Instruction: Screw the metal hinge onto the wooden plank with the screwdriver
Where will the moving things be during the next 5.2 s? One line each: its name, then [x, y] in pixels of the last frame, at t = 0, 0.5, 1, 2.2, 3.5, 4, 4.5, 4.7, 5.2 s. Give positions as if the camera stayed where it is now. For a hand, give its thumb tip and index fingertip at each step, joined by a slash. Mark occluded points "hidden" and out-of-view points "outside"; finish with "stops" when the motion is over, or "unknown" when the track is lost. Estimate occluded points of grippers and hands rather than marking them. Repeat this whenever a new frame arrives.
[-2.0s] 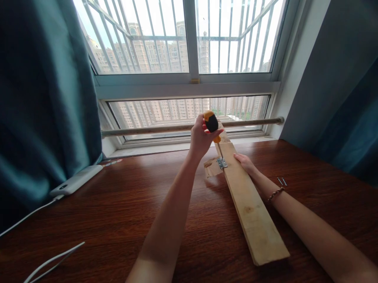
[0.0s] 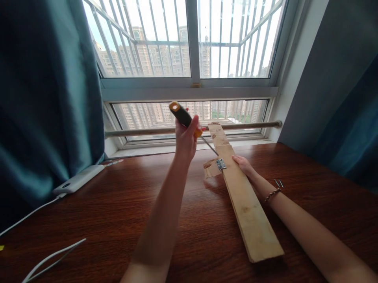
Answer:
black and yellow screwdriver: [194, 128] [184, 191] hidden [197, 186] [200, 184] stops
silver screw: [276, 183] [276, 183] [276, 183] [239, 159] [219, 165] hidden hidden hidden hidden
silver screw: [281, 183] [281, 183] [281, 183] [281, 183] [281, 183] [281, 183] [275, 182] [253, 158] [226, 164]
left hand: [197, 118]/[191, 114] [192, 178]/[193, 177] unknown
right hand: [232, 157]/[229, 160] [240, 155]/[239, 156] [280, 173]/[280, 174] [241, 158]/[240, 156] [222, 167]/[219, 167] [251, 160]/[252, 160] [272, 176]/[274, 175] [253, 162]/[253, 160] [227, 165]/[228, 165]

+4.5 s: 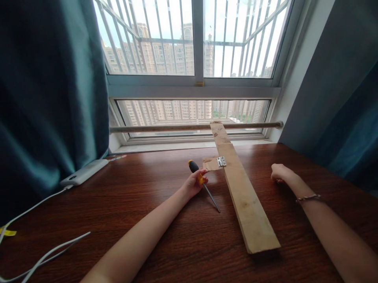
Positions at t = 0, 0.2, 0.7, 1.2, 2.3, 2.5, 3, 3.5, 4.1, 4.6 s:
black and yellow screwdriver: [201, 179] [201, 179] [200, 179] [200, 179] [200, 179] [199, 179] [176, 140] [207, 134] [204, 134] [208, 136]
silver screw: [274, 180] [254, 156] [227, 161] [224, 163] hidden hidden hidden hidden hidden hidden
left hand: [205, 171]/[202, 170] [205, 171]/[202, 170] [205, 171]/[202, 170] [205, 171]/[202, 170] [204, 171]/[202, 169] [201, 168]/[201, 169] [174, 124]/[175, 134] [210, 124]/[209, 133] [207, 123]/[207, 134] [214, 126]/[210, 135]
right hand: [272, 175]/[273, 173] [254, 161]/[253, 158] [228, 162]/[229, 162] [225, 163]/[224, 164] [219, 171]/[218, 151] [219, 172]/[218, 154] stops

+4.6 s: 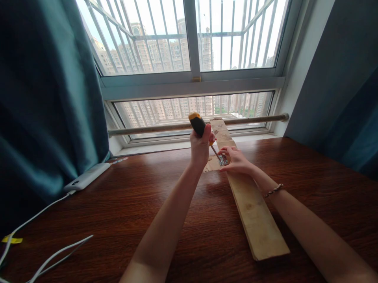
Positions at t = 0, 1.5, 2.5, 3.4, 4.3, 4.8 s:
black and yellow screwdriver: [205, 134] [209, 137] [210, 136] [208, 135] [218, 138] [208, 134]
left hand: [210, 124]/[207, 133] [218, 127]/[212, 134] [222, 130]/[216, 132] [221, 129]/[214, 132] [228, 140]/[216, 132] [216, 128]/[206, 127]

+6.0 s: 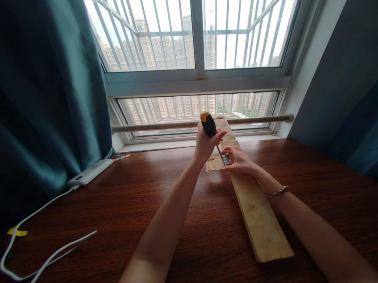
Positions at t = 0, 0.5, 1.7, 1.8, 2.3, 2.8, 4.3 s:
black and yellow screwdriver: [213, 134] [214, 134] [224, 135] [222, 135] [212, 135] [214, 138] [217, 136]
left hand: [227, 132]/[214, 129] [223, 137]/[214, 127] [237, 139]/[226, 134] [237, 137]/[227, 136] [225, 139]/[214, 136] [219, 143]/[218, 135] [223, 144]/[222, 137]

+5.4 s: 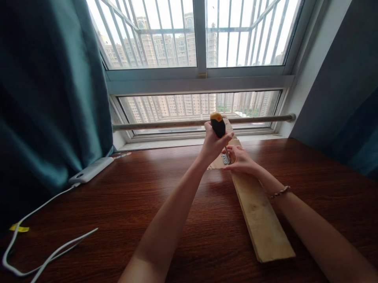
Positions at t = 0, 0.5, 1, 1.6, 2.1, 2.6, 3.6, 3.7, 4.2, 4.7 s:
black and yellow screwdriver: [221, 134] [221, 135] [224, 136] [222, 130] [203, 130] [208, 133] [217, 133] stops
left hand: [233, 135]/[219, 128] [232, 136]/[220, 130] [238, 135]/[224, 132] [228, 129]/[224, 126] [210, 124]/[203, 125] [216, 128]/[208, 125] [229, 134]/[220, 131] [228, 135]/[220, 128] [224, 134]/[216, 128] [224, 129]/[216, 128]

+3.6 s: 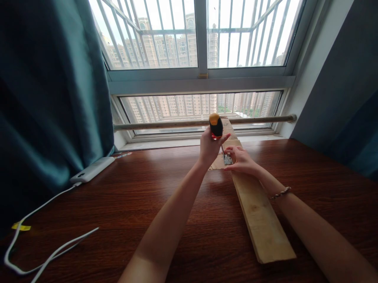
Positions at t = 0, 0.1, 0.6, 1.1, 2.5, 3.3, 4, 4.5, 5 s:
black and yellow screwdriver: [219, 134] [220, 134] [219, 133] [218, 134] [222, 135] [217, 135] [211, 135] stops
left hand: [230, 134]/[221, 131] [229, 136]/[221, 128] [225, 135]/[217, 128] [225, 130]/[217, 128] [233, 135]/[222, 127] [221, 133]/[213, 124] [213, 131]/[205, 124] [213, 131]/[205, 124] [220, 129]/[209, 126]

